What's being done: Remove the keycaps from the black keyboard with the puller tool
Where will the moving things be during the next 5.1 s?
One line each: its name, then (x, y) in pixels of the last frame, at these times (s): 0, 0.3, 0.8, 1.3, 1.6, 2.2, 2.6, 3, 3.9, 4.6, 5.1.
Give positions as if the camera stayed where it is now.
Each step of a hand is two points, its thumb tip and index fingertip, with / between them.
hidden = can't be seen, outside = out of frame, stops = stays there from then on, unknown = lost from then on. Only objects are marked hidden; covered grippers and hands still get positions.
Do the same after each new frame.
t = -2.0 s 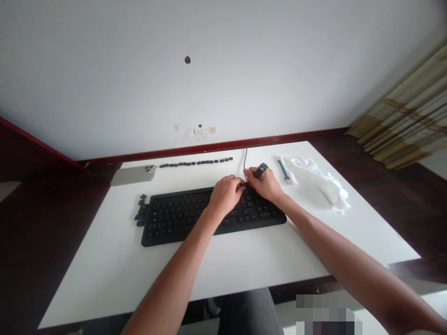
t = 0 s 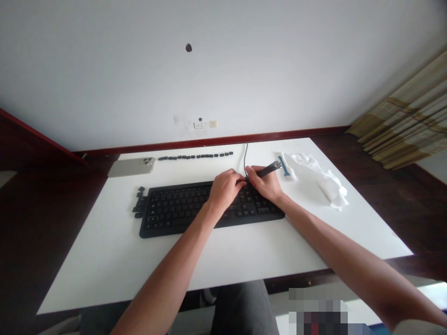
black keycap puller tool: (268, 169) (271, 168) (273, 167) (282, 157) (281, 157) stops
left hand: (245, 183)/(245, 181) (244, 183)/(245, 181) (246, 184)/(247, 181) (245, 182)/(244, 183) (243, 182)/(244, 183) (246, 182)/(246, 182) (243, 181)/(245, 182) (232, 156)/(233, 152) (236, 153)/(241, 150) (240, 150)/(242, 152) (240, 154)/(243, 152)
right hand: (247, 167)/(255, 183) (251, 163)/(257, 182) (255, 159)/(262, 174) (265, 153)/(260, 160) (265, 152)/(259, 162) (263, 155)/(259, 163) (263, 154)/(258, 163) (263, 151)/(257, 163) stops

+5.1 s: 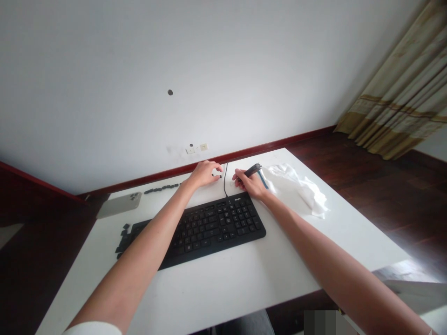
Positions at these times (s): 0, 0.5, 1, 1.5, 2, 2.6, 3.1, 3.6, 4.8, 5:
black keycap puller tool: (251, 170) (250, 171) (250, 171) (256, 172) (235, 175) (167, 204) (147, 211) (142, 209) (145, 223) (143, 224)
left hand: (219, 175)/(222, 173) (219, 176)/(219, 177) (216, 174)/(219, 174) (205, 188)/(208, 185) (140, 207)/(144, 205) (124, 209)/(130, 209) (139, 237)/(143, 231) (138, 238)/(142, 233) (138, 237)/(140, 234) (137, 238)/(138, 227)
right hand: (236, 169)/(234, 181) (236, 169)/(234, 181) (236, 170)/(234, 182) (240, 166)/(238, 176) (212, 177)/(223, 188) (145, 211)/(149, 213) (134, 221)/(138, 223) (135, 222)/(150, 222) (149, 224)/(150, 228) (148, 226)/(151, 228)

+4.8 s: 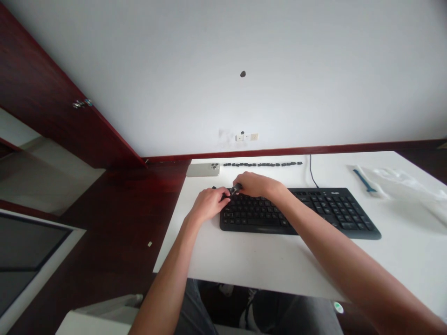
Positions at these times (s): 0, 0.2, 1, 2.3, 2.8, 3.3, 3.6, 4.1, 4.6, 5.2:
black keycap puller tool: (235, 189) (233, 189) (232, 184) (242, 210) (240, 222) (240, 221) (240, 222) (244, 217) (267, 194) (266, 194)
small black keycap: hidden hidden hidden hidden hidden hidden hidden hidden (236, 180) (229, 170)
left hand: (228, 200)/(228, 198) (227, 199)/(227, 191) (228, 200)/(229, 197) (230, 199)/(230, 199) (228, 200)/(234, 199) (228, 200)/(234, 203) (227, 200)/(233, 202) (232, 201)/(239, 195) (238, 183)/(241, 177) (230, 173)/(233, 171)
right hand: (240, 191)/(239, 195) (239, 192)/(239, 195) (235, 189)/(237, 191) (233, 204)/(233, 205) (232, 211)/(232, 207) (233, 208)/(232, 208) (234, 208)/(232, 208) (238, 202)/(237, 205) (259, 182)/(258, 185) (255, 182)/(256, 188)

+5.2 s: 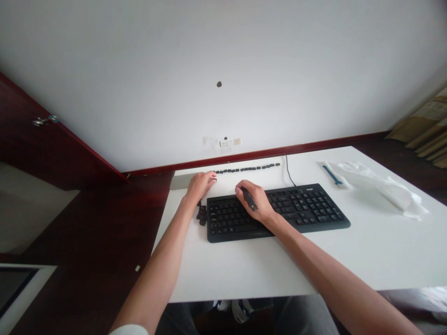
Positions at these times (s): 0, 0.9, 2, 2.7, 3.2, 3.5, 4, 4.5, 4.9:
black keycap puller tool: (249, 199) (247, 201) (237, 208) (235, 201) (225, 205) (229, 220) (235, 233) (236, 232) (237, 229)
left hand: (215, 181)/(218, 178) (205, 178)/(207, 178) (222, 213)/(222, 206) (222, 213)/(221, 206) (220, 211)/(216, 207) (220, 212)/(218, 211) (216, 208)/(227, 205) (222, 211)/(228, 209) (221, 208)/(227, 212)
right hand: (238, 189)/(239, 194) (234, 193)/(236, 199) (227, 200)/(223, 202) (226, 199)/(221, 201) (230, 203)/(219, 211) (225, 212)/(219, 215) (224, 227)/(221, 225) (225, 226)/(224, 230) (224, 224)/(224, 227)

